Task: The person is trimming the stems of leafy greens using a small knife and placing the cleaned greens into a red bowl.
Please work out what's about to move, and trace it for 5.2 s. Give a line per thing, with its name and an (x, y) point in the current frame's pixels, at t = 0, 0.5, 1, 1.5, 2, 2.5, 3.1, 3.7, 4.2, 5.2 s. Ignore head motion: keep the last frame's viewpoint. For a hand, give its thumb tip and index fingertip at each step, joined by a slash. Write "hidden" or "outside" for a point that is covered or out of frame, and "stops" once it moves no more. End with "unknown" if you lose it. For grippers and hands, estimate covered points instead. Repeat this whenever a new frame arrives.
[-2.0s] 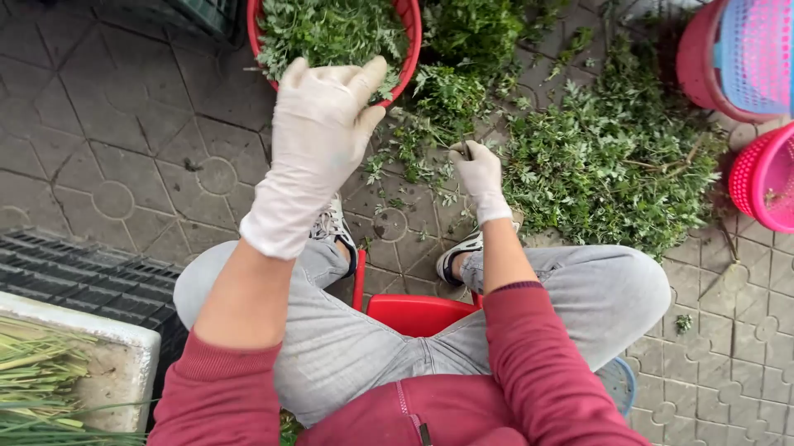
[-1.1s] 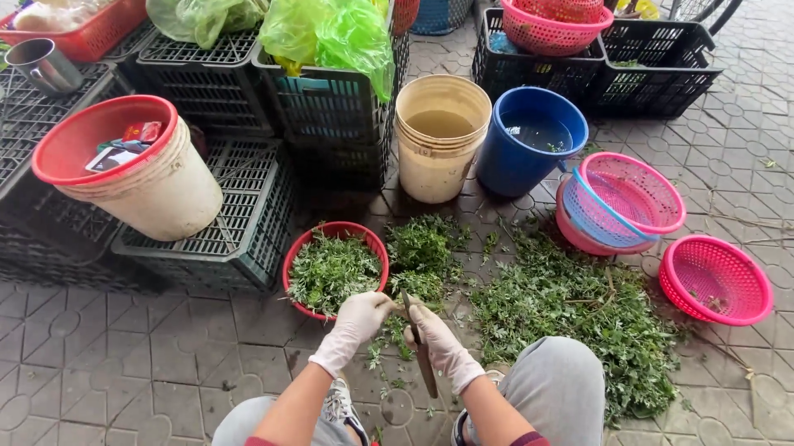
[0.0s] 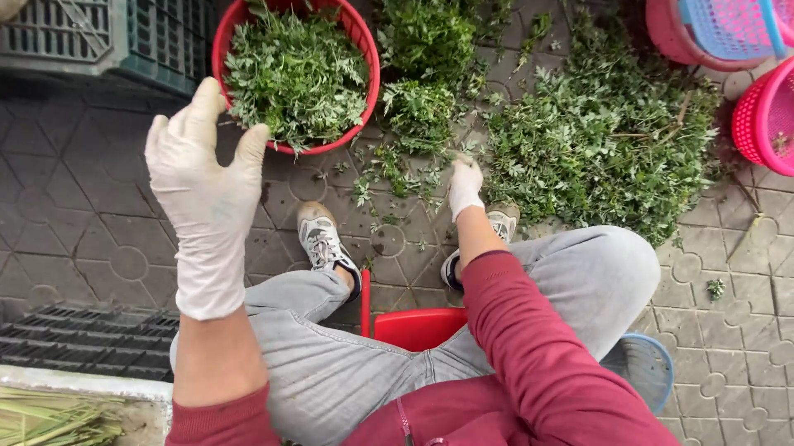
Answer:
small knife: (444, 184) (453, 168) (450, 187) (447, 208) (453, 202) (455, 200) (449, 199) (426, 227) (441, 209) hidden
leafy green sprig: hidden (415, 142) (405, 157) (400, 172) (407, 188) (409, 186) (407, 185) (408, 194) (403, 192) hidden
left hand: (264, 126)/(212, 84) (325, 149)/(302, 114) (359, 161)/(355, 135) (368, 166)/(367, 151) (396, 174)/(399, 159) (407, 179)/(409, 172) (399, 177)/(398, 170) (409, 183)/(408, 176) (402, 183)/(400, 172) (294, 128)/(264, 110)
right hand: (456, 166)/(459, 153) (444, 139)/(450, 142) (433, 163)/(433, 160) (421, 161)/(421, 156) (429, 167)/(429, 162) (436, 159)/(435, 157) (427, 164)/(426, 160) (415, 163)/(418, 159) (406, 179)/(409, 170) (460, 188)/(461, 189)

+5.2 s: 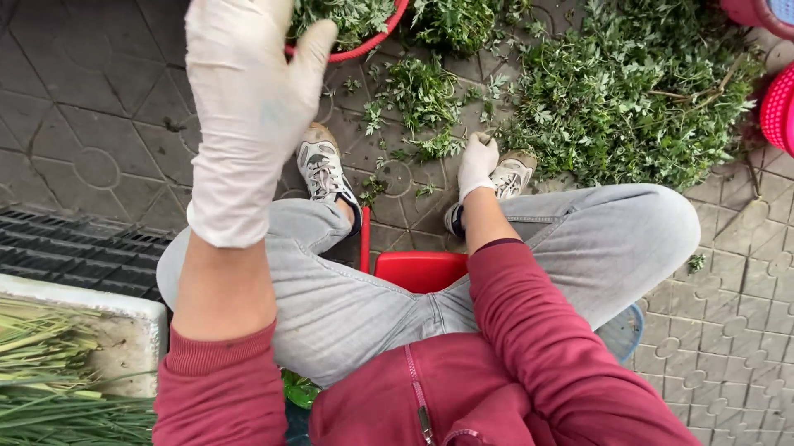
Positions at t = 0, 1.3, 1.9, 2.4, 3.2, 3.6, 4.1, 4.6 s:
small knife: hidden (476, 161) (462, 160) (441, 171) (437, 171) (435, 171) (512, 139) (457, 171)
leafy green sprig: (439, 146) (427, 101) (424, 113) (436, 114) hidden hidden hidden hidden
leafy green sprig: hidden hidden hidden hidden (419, 106) (417, 90) (435, 99) (428, 114)
left hand: (334, 22)/outside (417, 101)/(418, 89) (428, 110)/(428, 104) (431, 119)/(425, 119) (306, 2)/outside outside (419, 92)/(415, 81) (424, 108)/(418, 107)
right hand: (476, 137)/(476, 138) (514, 98)/(464, 85) (480, 116)/(455, 77) (446, 99)/(446, 92) (415, 139)/(419, 140) (422, 117)/(422, 114) (484, 109)/(484, 99) (443, 101)/(451, 85)

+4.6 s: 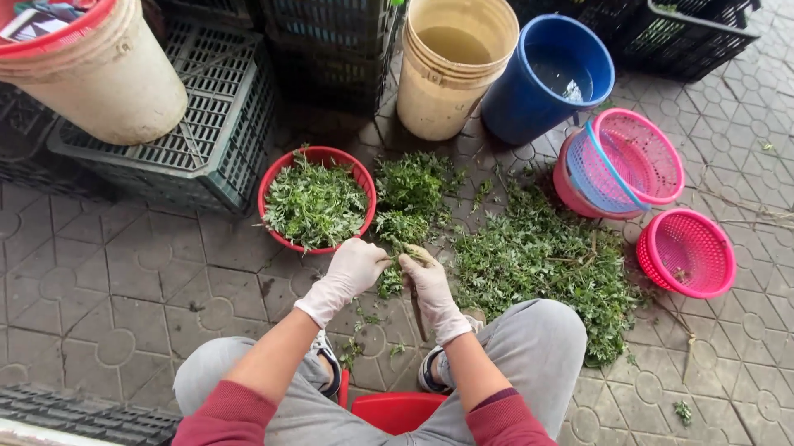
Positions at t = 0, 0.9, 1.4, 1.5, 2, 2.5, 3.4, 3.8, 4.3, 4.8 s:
small knife: (417, 304) hidden hidden hidden hidden hidden (410, 309) (437, 281) (417, 319) (424, 284)
leafy green sprig: hidden hidden hidden hidden hidden (393, 283) (386, 273) (362, 252) (327, 220) hidden
left hand: (389, 263)/(385, 264) (320, 247)/(297, 216) (318, 245)/(306, 225) (317, 241)/(308, 219) (355, 277)/(355, 237) (350, 296)/(348, 264) (389, 263)/(383, 260) (362, 217)/(349, 231) (336, 225)/(324, 204) (371, 255)/(369, 256)
right hand: (399, 256)/(404, 247) (420, 302)/(421, 297) (407, 291)/(410, 288) (403, 291)/(408, 290) (413, 294)/(417, 291) (405, 293)/(406, 293) (399, 267)/(398, 255) (459, 230)/(452, 238) (407, 283)/(404, 283) (401, 271)/(401, 273)

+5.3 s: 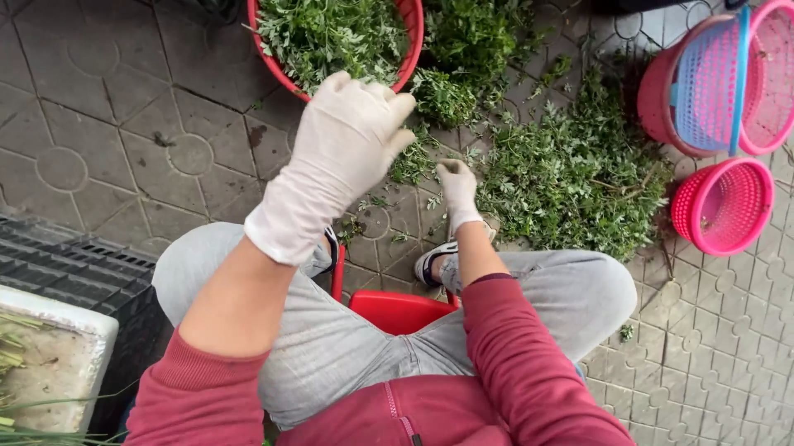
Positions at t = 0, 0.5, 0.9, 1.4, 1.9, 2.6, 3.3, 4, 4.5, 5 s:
small knife: (449, 211) (439, 186) (473, 183) (428, 198) (430, 188) (431, 174) (442, 210) (448, 186) (452, 172) (450, 201)
leafy green sprig: (416, 151) (409, 146) (439, 162) (416, 163) hidden hidden hidden hidden hidden hidden
leafy green sprig: hidden hidden hidden hidden (402, 148) (410, 136) (437, 164) hidden hidden hidden
left hand: (414, 131)/(405, 117) (406, 135)/(401, 112) (442, 162)/(442, 154) (421, 150)/(416, 152) (369, 29)/outside (394, 139)/(395, 128) (441, 182)/(442, 181) (380, 53)/(355, 4) (401, 113)/(393, 95) (422, 136)/(421, 139)
right hand: (436, 167)/(440, 160) (417, 141)/(418, 135) (447, 151)/(451, 145) (431, 149)/(428, 134) (393, 175)/(392, 169) (403, 158)/(404, 155) (460, 142)/(457, 130) (429, 161)/(432, 154) (432, 149)/(427, 146) (481, 142)/(437, 137)

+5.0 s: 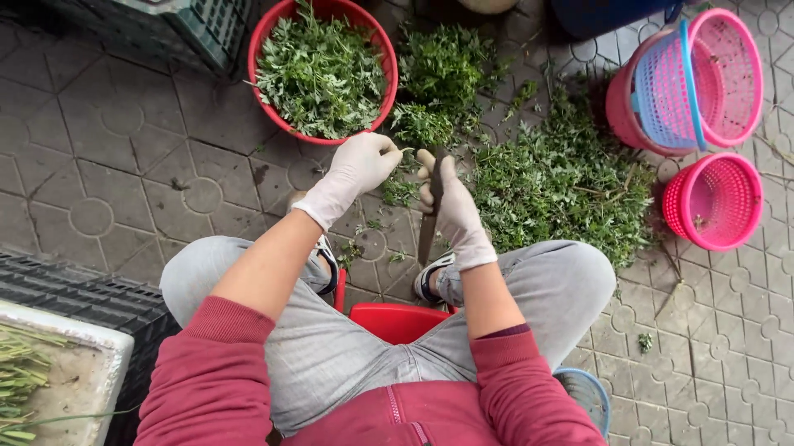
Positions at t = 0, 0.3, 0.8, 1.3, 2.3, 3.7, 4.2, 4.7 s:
small knife: (432, 208) (426, 200) hidden hidden (444, 182) (433, 219) (450, 193) (455, 204)
left hand: (400, 155)/(401, 158) (408, 162)/(411, 168) (344, 68)/(326, 39) (393, 141)/(379, 138) (370, 140)/(369, 154) (392, 162)/(384, 173) (398, 164)/(386, 170) (369, 113)/(347, 89)
right hand: (450, 151)/(413, 154) (446, 129)/(438, 135) (379, 165)/(380, 170) (401, 172)/(396, 152) (476, 118)/(463, 133) (447, 165)/(416, 168) (488, 129)/(468, 139) (381, 191)/(396, 189)

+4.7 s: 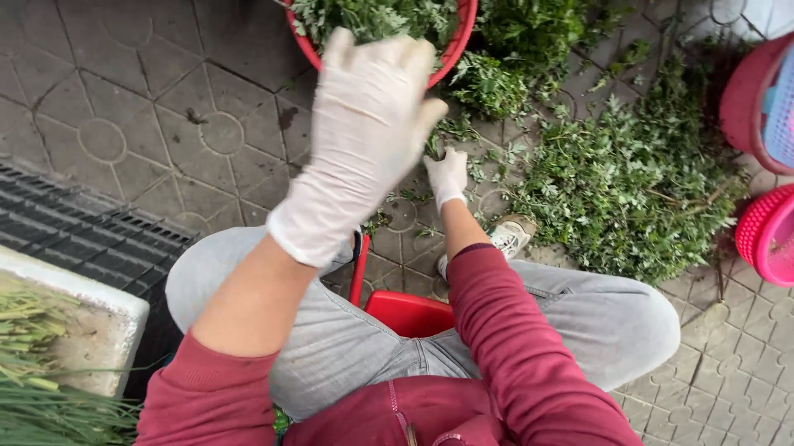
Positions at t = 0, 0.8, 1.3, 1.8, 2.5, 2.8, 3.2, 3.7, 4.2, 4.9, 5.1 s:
small knife: (513, 213) (516, 231) (470, 230) (487, 204) (504, 175) (522, 202) (480, 238) (487, 228) (450, 211) (375, 145) hidden
leafy green sprig: (437, 142) (465, 156) (468, 183) hidden hidden hidden hidden hidden hidden hidden hidden
leafy green sprig: hidden hidden hidden (453, 142) (462, 156) (519, 241) (500, 256) (518, 254) (388, 137) hidden hidden
small bunch of leaf scraps: hidden hidden hidden (433, 178) (433, 178) (433, 178) (433, 178) (433, 178) (433, 178) (420, 136) (449, 135)
left hand: (444, 106)/(422, 73) (457, 150)/(442, 144) (459, 175)/(458, 179) (394, 74)/outside (445, 119)/(453, 78) (479, 169)/(484, 154) (465, 159)/(461, 160) (488, 176)/(479, 174) (437, 146)/(429, 95) (411, 207)/(412, 162) (417, 221)/(418, 159)
right hand: (424, 155)/(441, 154) (517, 182)/(508, 178) (493, 164)/(487, 150) (491, 146)/(488, 138) (484, 148)/(480, 140) (491, 169)/(496, 155) (511, 179)/(502, 153) (522, 159)/(509, 153) (463, 180)/(444, 189) (398, 149)/(399, 146) (437, 159)/(435, 160)

